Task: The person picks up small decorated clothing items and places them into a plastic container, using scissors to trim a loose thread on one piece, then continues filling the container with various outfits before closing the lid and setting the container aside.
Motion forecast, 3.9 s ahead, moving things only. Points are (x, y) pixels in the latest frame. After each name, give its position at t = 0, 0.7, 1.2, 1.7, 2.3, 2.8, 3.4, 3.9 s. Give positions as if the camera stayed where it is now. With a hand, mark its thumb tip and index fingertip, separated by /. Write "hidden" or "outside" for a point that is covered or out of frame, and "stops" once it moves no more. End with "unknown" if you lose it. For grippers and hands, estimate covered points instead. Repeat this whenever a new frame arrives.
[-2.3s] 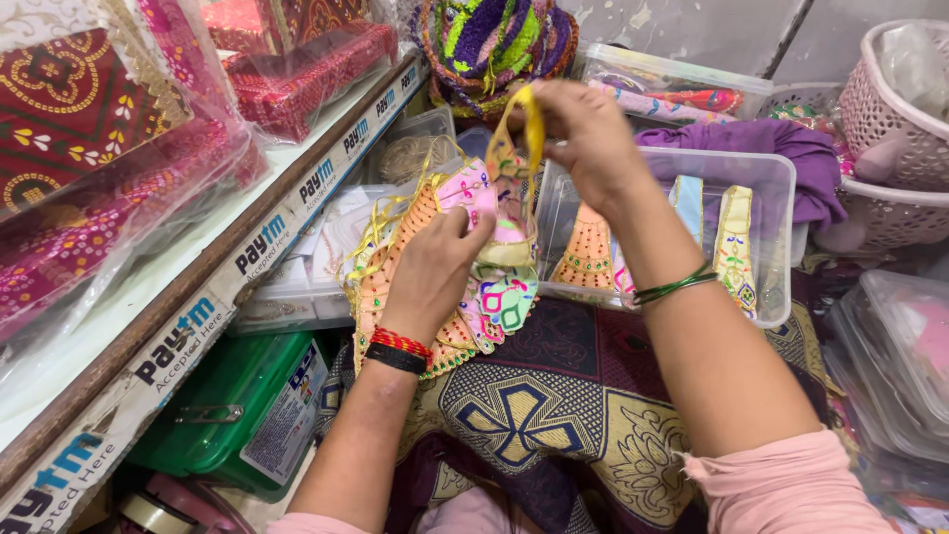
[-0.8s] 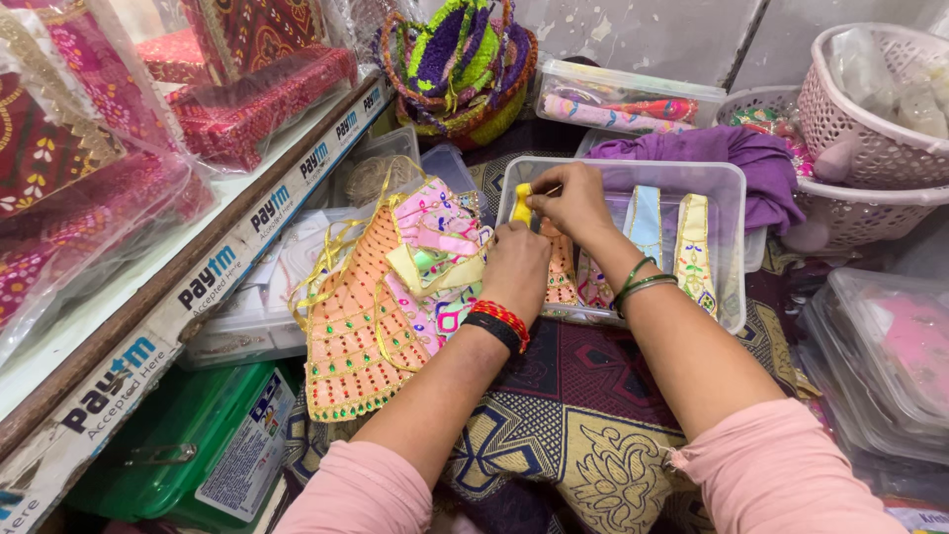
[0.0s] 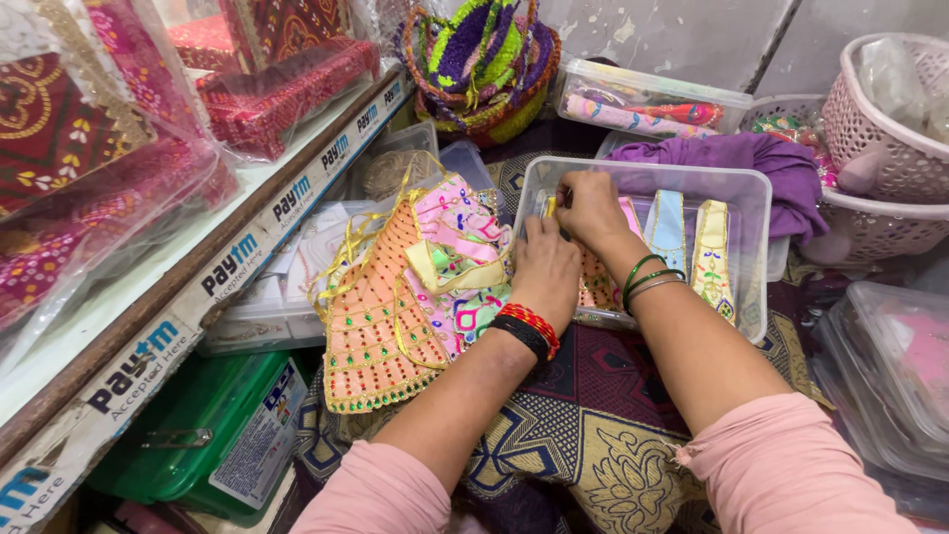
yellow embroidered sash: (549, 211) (535, 258) (535, 258) (535, 258) (535, 258) hidden hidden hidden
cream embroidered sash: (467, 276) (467, 276) (472, 268) (472, 280) (555, 146) (563, 185) (561, 225) (547, 226)
left hand: (560, 264)/(556, 264) (467, 259)/(441, 252) (465, 273)/(474, 213) (464, 233)/(455, 206) (452, 268)/(453, 225) (590, 217)/(523, 123) (555, 251)/(516, 176) (539, 273)/(544, 269)
right hand: (560, 207)/(563, 200) (457, 236)/(453, 237) (488, 302)/(472, 282) (476, 307)/(494, 286) (597, 75)/(546, 103) (567, 138)/(546, 154) (575, 180)/(581, 180) (555, 207)/(563, 199)

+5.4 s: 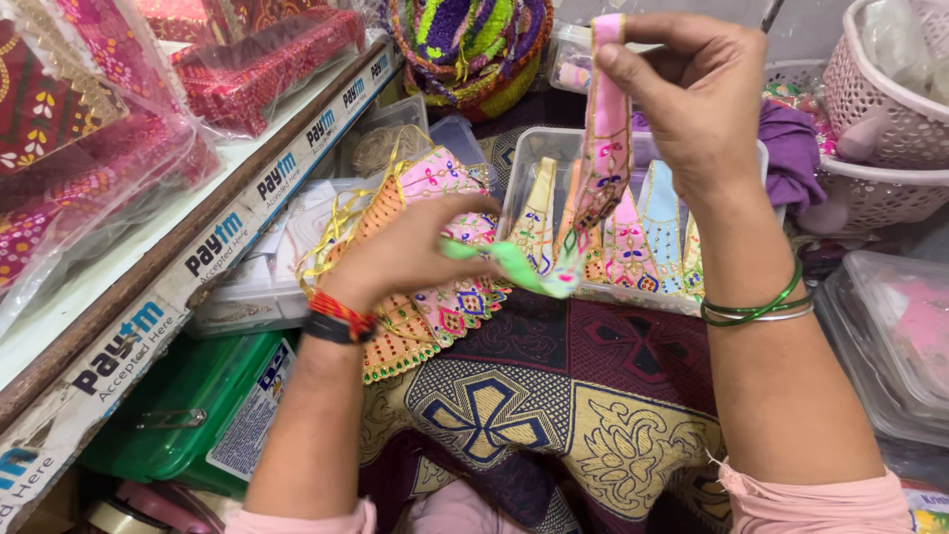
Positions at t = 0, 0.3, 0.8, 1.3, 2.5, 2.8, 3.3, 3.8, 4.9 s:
pink embroidered sash: (605, 141) (635, 144) (751, 105) (602, 208) (584, 218) (583, 225) (571, 231) stops
green embroidered sash: (507, 263) (574, 323) (494, 323) (517, 342) (517, 342) (517, 342) (517, 342) (475, 328) (565, 255)
left hand: (495, 275)/(497, 213) (547, 337)/(559, 325) (450, 263)/(461, 248) (594, 241)/(558, 177) (592, 249)/(557, 206) (584, 259)/(568, 250) (530, 229)/(514, 223) (493, 242)/(477, 236) (548, 226)/(544, 203)
right hand: (604, 50)/(606, 31) (626, 53)/(629, 32) (759, 29)/(773, 18) (595, 144)/(599, 130) (584, 181)/(588, 158) (585, 196)/(591, 181) (572, 203)/(574, 196) (499, 370)/(492, 349) (611, 223)/(594, 190)

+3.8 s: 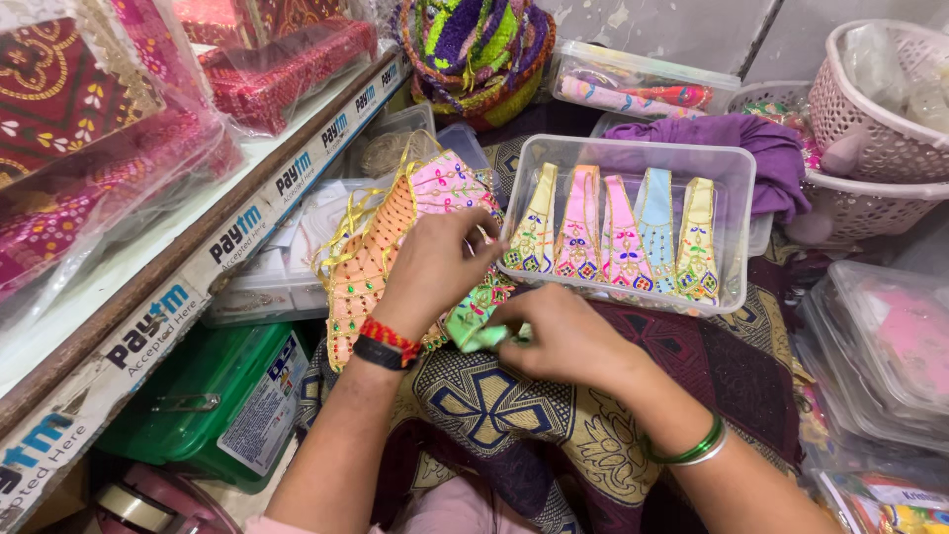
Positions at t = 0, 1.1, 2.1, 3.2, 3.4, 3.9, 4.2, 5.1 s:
green embroidered sash: (480, 319) (573, 242) (659, 215) (656, 237) stops
pink embroidered doll skirt: (452, 200) (452, 200) (452, 200) (452, 200) (447, 245) (554, 143) (623, 187) (625, 238)
left hand: (501, 237)/(485, 232) (554, 221)/(552, 198) (634, 240)/(623, 185) (445, 216)/(436, 211) (408, 234)/(407, 231) (523, 127)/(528, 98) (589, 138)/(590, 97) (589, 295)/(614, 208)
right hand: (502, 359)/(496, 339) (614, 218)/(598, 188) (670, 149)/(670, 127) (511, 210)/(514, 196) (473, 240)/(460, 218) (585, 167)/(639, 50) (683, 172)/(683, 122) (651, 278)/(671, 218)

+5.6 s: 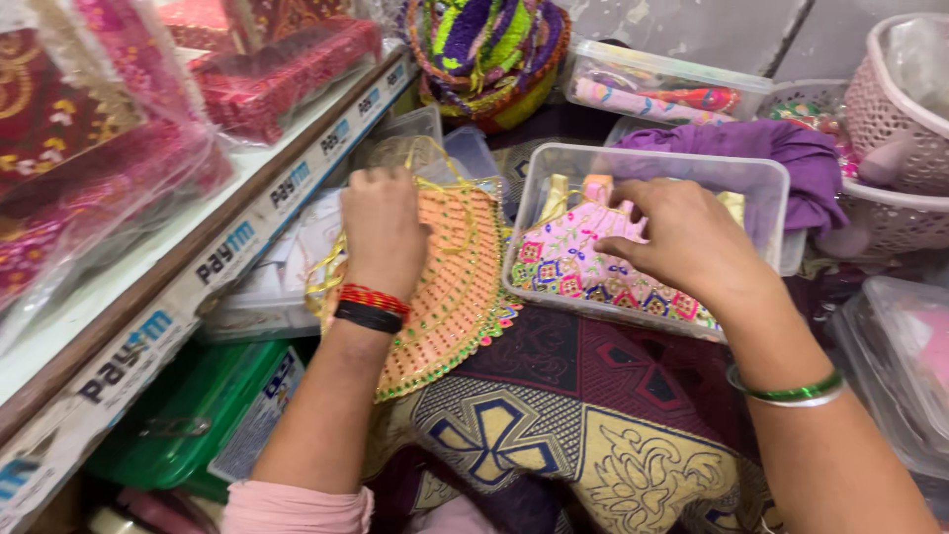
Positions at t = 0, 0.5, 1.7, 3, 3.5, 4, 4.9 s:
peach beaded doll skirt: (430, 285) (423, 199) (642, 249) (632, 266) (632, 266) hidden hidden
pink embroidered doll skirt: hidden (432, 281) (432, 281) (431, 290) (606, 177) (635, 253) (627, 255)
left hand: (436, 230)/(414, 190) (435, 121)/(424, 101) (609, 255)/(611, 206) (424, 211)/(435, 190) (535, 142)/(527, 118) (581, 226)/(610, 157) (444, 279)/(422, 235)
right hand: (603, 250)/(620, 205) (514, 151)/(523, 101) (693, 258)/(697, 234) (467, 229)/(439, 152) (694, 156)/(690, 120) (688, 243)/(690, 179) (582, 257)/(592, 220)

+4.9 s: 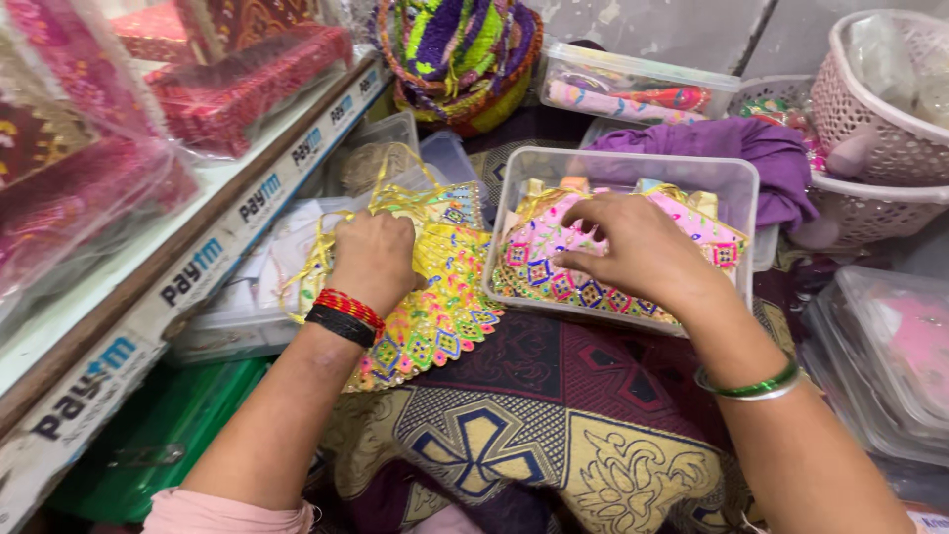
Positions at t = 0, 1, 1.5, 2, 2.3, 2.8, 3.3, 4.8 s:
yellow embroidered doll skirt: (427, 294) (594, 243) (623, 248) (621, 244) (635, 260) (635, 260) (635, 260) hidden
cream embroidered doll skirt: hidden (425, 267) (425, 267) (425, 267) (425, 267) (403, 302) (395, 320) (608, 262)
left hand: (424, 284)/(399, 240) (580, 178)/(578, 157) (588, 207)/(591, 179) (602, 321)/(617, 218) (595, 318)/(611, 217) (388, 254)/(381, 234) (445, 207)/(446, 179) (541, 249)/(536, 221)
right hand: (562, 259)/(572, 220) (668, 226)/(642, 146) (677, 222)/(675, 174) (616, 311)/(631, 211) (613, 315)/(634, 214) (511, 300)/(510, 208) (474, 235)/(469, 181) (658, 251)/(678, 190)

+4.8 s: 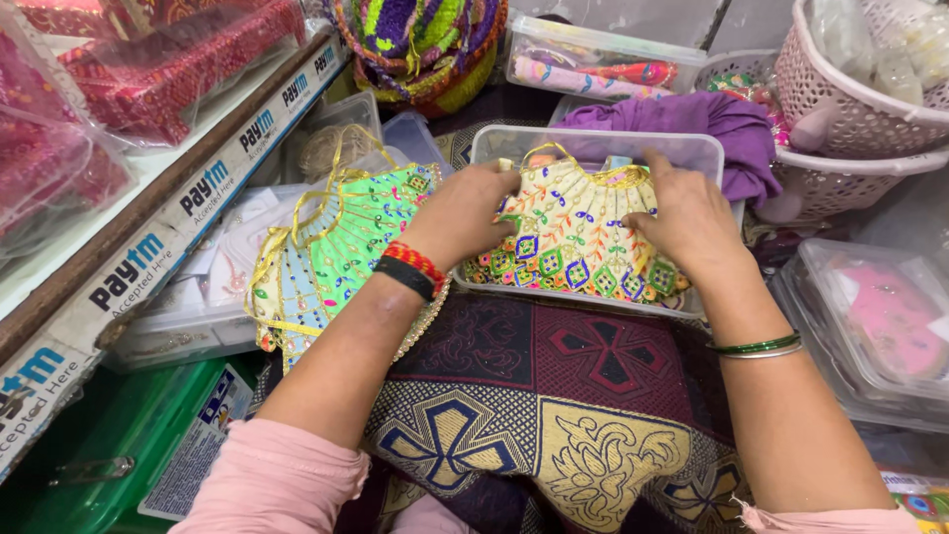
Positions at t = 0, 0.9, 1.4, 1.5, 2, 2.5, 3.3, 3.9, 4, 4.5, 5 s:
cream embroidered doll skirt: (575, 234) (570, 211) (570, 211) (570, 211) (570, 211) (570, 211) hidden hidden hidden hidden hidden
green embroidered doll skirt: (363, 240) (363, 240) (353, 258) (347, 255) (325, 201) (604, 129) (560, 193) (540, 213) (516, 219) stops
light blue beaded doll skirt: (301, 297) (301, 297) (301, 297) (301, 297) (301, 297) (301, 297) (301, 297) (301, 297) (301, 297) (297, 278) (353, 136)
left hand: (509, 224)/(503, 196) (560, 293)/(548, 201) (560, 272)/(569, 203) (558, 268)/(568, 204) (569, 254)/(573, 194) (509, 167)/(502, 149) (501, 170)/(471, 121) (534, 243)/(537, 200) (510, 208)/(509, 181) (283, 172)/(277, 156) (345, 232)/(303, 201)
right hand: (629, 223)/(648, 159) (456, 196)/(454, 167) (351, 238)/(321, 207) (353, 244)/(314, 204) (393, 150)/(378, 134) (623, 41)/(610, 23) (583, 171)/(575, 141) (575, 135)/(570, 106) (526, 116)/(525, 103) (349, 239)/(313, 201) (503, 35)/(503, 22)

